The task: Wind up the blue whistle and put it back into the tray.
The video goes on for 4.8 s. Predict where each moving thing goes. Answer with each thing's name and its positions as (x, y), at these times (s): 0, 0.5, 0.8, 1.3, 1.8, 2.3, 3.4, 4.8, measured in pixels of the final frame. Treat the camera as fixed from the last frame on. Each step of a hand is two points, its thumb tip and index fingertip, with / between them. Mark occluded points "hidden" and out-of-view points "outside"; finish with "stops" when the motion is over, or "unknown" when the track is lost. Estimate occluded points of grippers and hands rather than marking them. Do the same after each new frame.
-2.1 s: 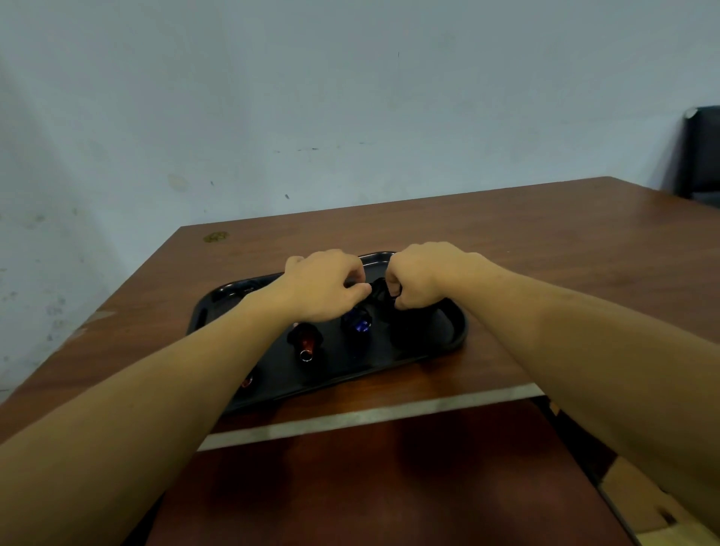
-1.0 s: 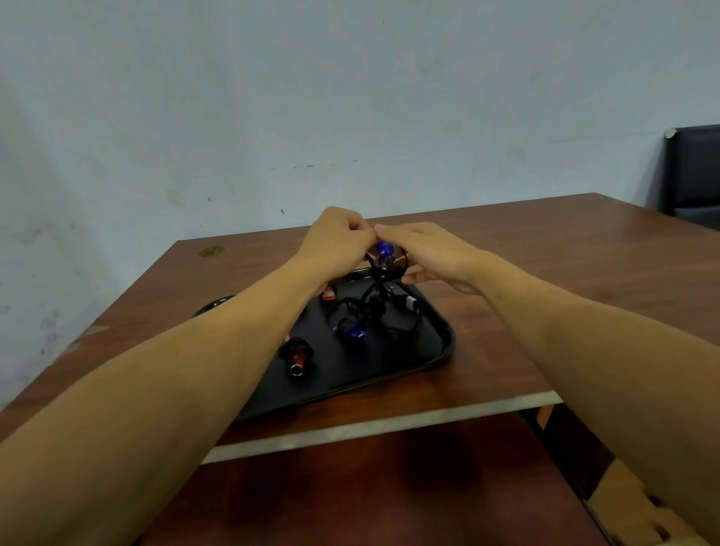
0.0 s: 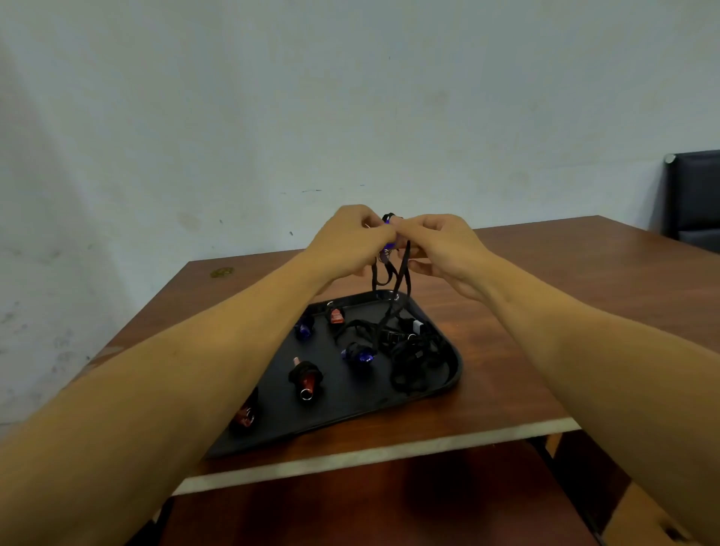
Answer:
blue whistle with black lanyard: (388, 234) (367, 200) (357, 158) (315, 177) (306, 252) (293, 233) (289, 275) (283, 264)
left hand: (394, 230)/(389, 232) (363, 210)/(368, 210) (365, 175)/(358, 173) (298, 182)/(311, 177) (292, 254)/(301, 250) (275, 243)/(276, 235) (285, 280)/(284, 274) (270, 273)/(274, 263)
right hand: (388, 219)/(390, 233) (414, 246)/(414, 267) (385, 184)/(357, 209) (345, 203)/(333, 220) (306, 230)/(301, 241) (300, 246)/(299, 252) (283, 262)/(291, 271) (290, 283)/(287, 294)

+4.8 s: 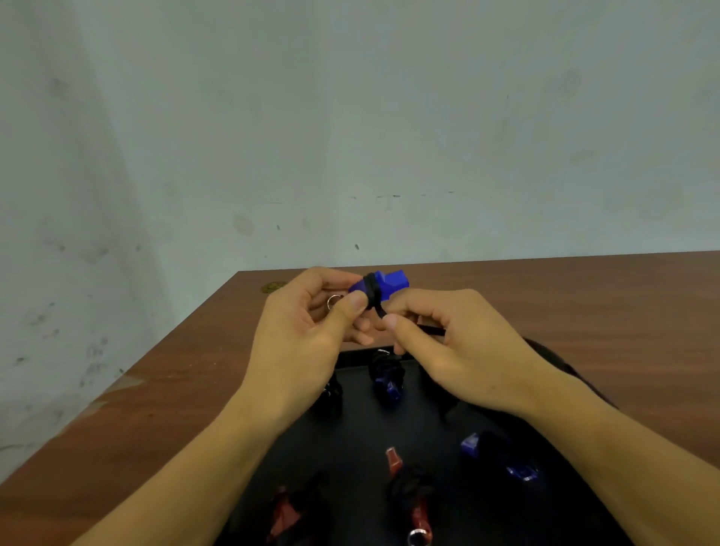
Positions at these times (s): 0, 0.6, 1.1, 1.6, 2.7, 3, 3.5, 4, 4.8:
blue whistle with black lanyard: (378, 287) (420, 326) (430, 318) (394, 293) (421, 336) (421, 324) (380, 286) (364, 292) (394, 319)
left hand: (356, 299)/(364, 285) (396, 331)/(402, 319) (404, 332)/(415, 314) (372, 307)/(382, 294) (400, 343)/(405, 330) (405, 337)/(405, 324) (368, 304)/(367, 293) (347, 300)/(350, 296) (386, 327)/(395, 318)
right hand: (388, 318)/(383, 337) (419, 296)/(423, 310) (423, 296)/(429, 332) (403, 305)/(386, 318) (413, 295)/(412, 306) (419, 292)/(425, 321) (400, 327)/(402, 339) (405, 321)/(404, 322) (409, 306)/(408, 307)

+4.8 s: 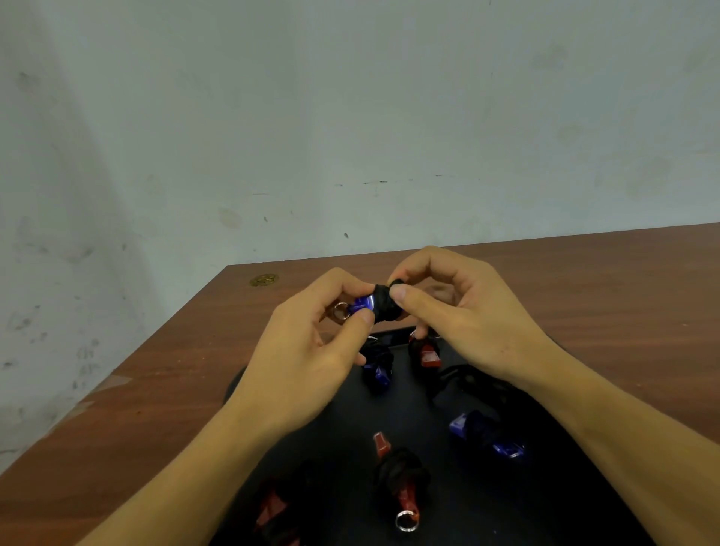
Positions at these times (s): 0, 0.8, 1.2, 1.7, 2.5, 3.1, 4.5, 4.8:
blue whistle with black lanyard: (377, 304) (363, 305) (358, 302) (369, 290) (374, 288) (368, 288) (376, 309) (380, 309)
left hand: (369, 313)/(378, 303) (381, 314)/(360, 307) (373, 310)/(346, 301) (371, 283)/(346, 298) (360, 286)/(387, 300) (358, 287)/(380, 269) (344, 280)/(376, 281) (348, 282)/(382, 288)
right hand: (392, 290)/(391, 291) (391, 290)/(381, 293) (380, 284)/(369, 277) (393, 279)/(378, 268) (391, 278)/(379, 283) (388, 273)/(375, 289) (391, 274)/(389, 278) (397, 271)/(395, 274)

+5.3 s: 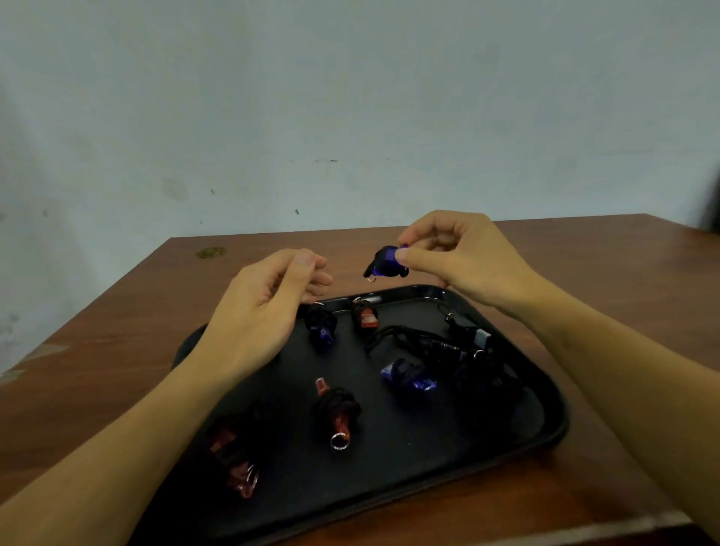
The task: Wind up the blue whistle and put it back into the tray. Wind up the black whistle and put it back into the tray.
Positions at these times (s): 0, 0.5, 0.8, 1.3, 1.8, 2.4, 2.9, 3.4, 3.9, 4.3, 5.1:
blue whistle with black lanyard: (387, 263) (415, 295) (412, 304) (407, 307) stops
black whistle with black lanyard: (444, 352) (444, 352) (453, 353) (468, 355) (462, 279) (394, 223) (271, 168) (210, 97) (287, 171) (311, 207) (327, 242)
left hand: (305, 254)/(327, 267) (314, 263)/(333, 277) (315, 265)/(332, 279) (319, 268)/(331, 285) (335, 276)/(337, 293) (374, 207)/(384, 269) (235, 172)/(260, 224) (166, 101)/(206, 158) (257, 187)/(287, 226) (291, 217)/(301, 251) (294, 249)/(297, 274)
right hand: (399, 253)/(401, 245) (415, 307)/(422, 295) (419, 315)/(423, 304) (428, 339)/(450, 339) (439, 251)/(444, 262) (366, 248)/(357, 181) (309, 152)/(314, 175) (436, 186)/(419, 173) (321, 175)/(301, 194) (304, 255)/(301, 275) (316, 217)/(310, 236)

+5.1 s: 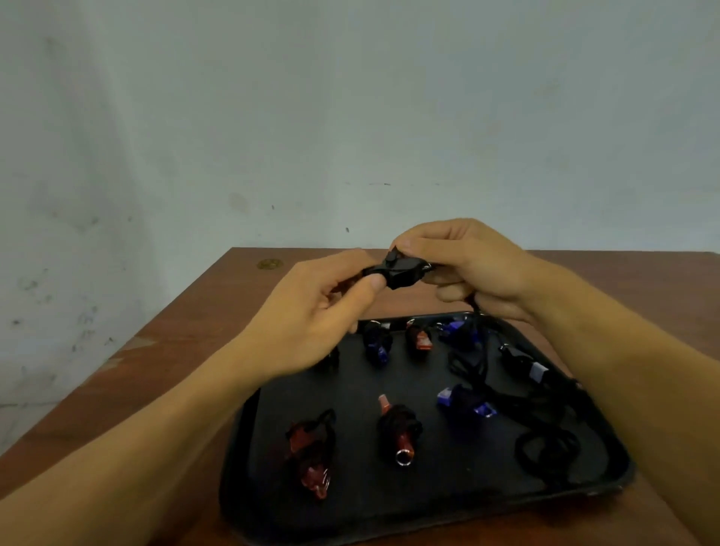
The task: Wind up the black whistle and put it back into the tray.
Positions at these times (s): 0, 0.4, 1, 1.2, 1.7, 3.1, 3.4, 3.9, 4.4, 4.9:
black whistle with black lanyard: (402, 271) (385, 261) (379, 307) (380, 327) (404, 323) (383, 316) (401, 316) (400, 296) (357, 271) (393, 315)
left hand: (375, 277)/(374, 298) (365, 268)/(372, 290) (362, 304)/(343, 327) (368, 320)/(342, 342) (377, 325)/(372, 357) (368, 314)/(365, 330) (377, 320)/(369, 346) (371, 304)/(380, 329) (336, 279)/(342, 309) (375, 320)/(357, 343)
right hand: (398, 249)/(389, 265) (393, 264)/(403, 288) (387, 304)/(400, 324) (383, 320)/(402, 337) (393, 289)/(427, 322) (369, 291)/(386, 308) (378, 286)/(402, 308) (393, 271)/(407, 303) (369, 298)/(354, 313) (389, 282)/(393, 297)

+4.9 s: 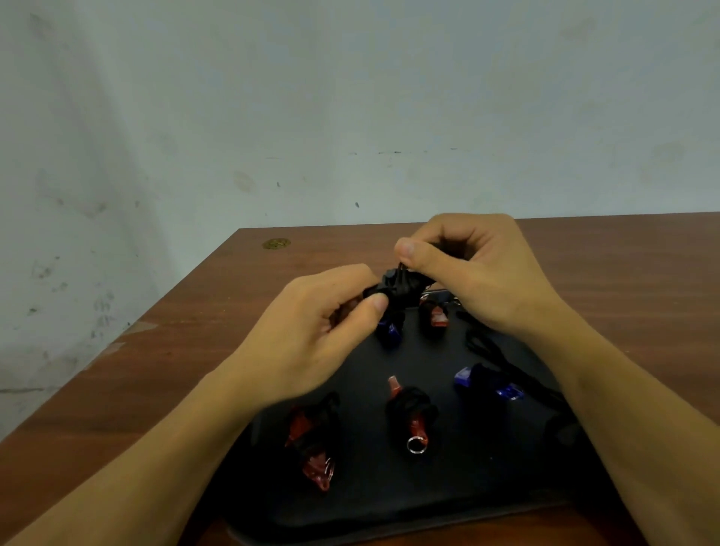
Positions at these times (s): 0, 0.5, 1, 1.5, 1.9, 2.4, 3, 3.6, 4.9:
black whistle with black lanyard: (402, 285) (404, 272) (353, 247) (365, 269) (381, 283) (380, 272) (373, 280) (375, 282) (350, 271)
left hand: (381, 292)/(362, 318) (376, 277)/(375, 313) (334, 253)/(334, 287) (347, 271)/(330, 301) (371, 296)/(352, 309) (355, 282)/(356, 285) (358, 273)/(371, 244) (359, 279)/(370, 261) (337, 256)/(333, 257)
right hand: (396, 247)/(401, 265) (400, 247)/(416, 285) (376, 280)/(371, 288) (377, 278)/(383, 283) (383, 264)/(366, 262) (364, 287)/(376, 268) (381, 276)/(373, 267) (380, 283)/(387, 266) (368, 272)/(358, 252)

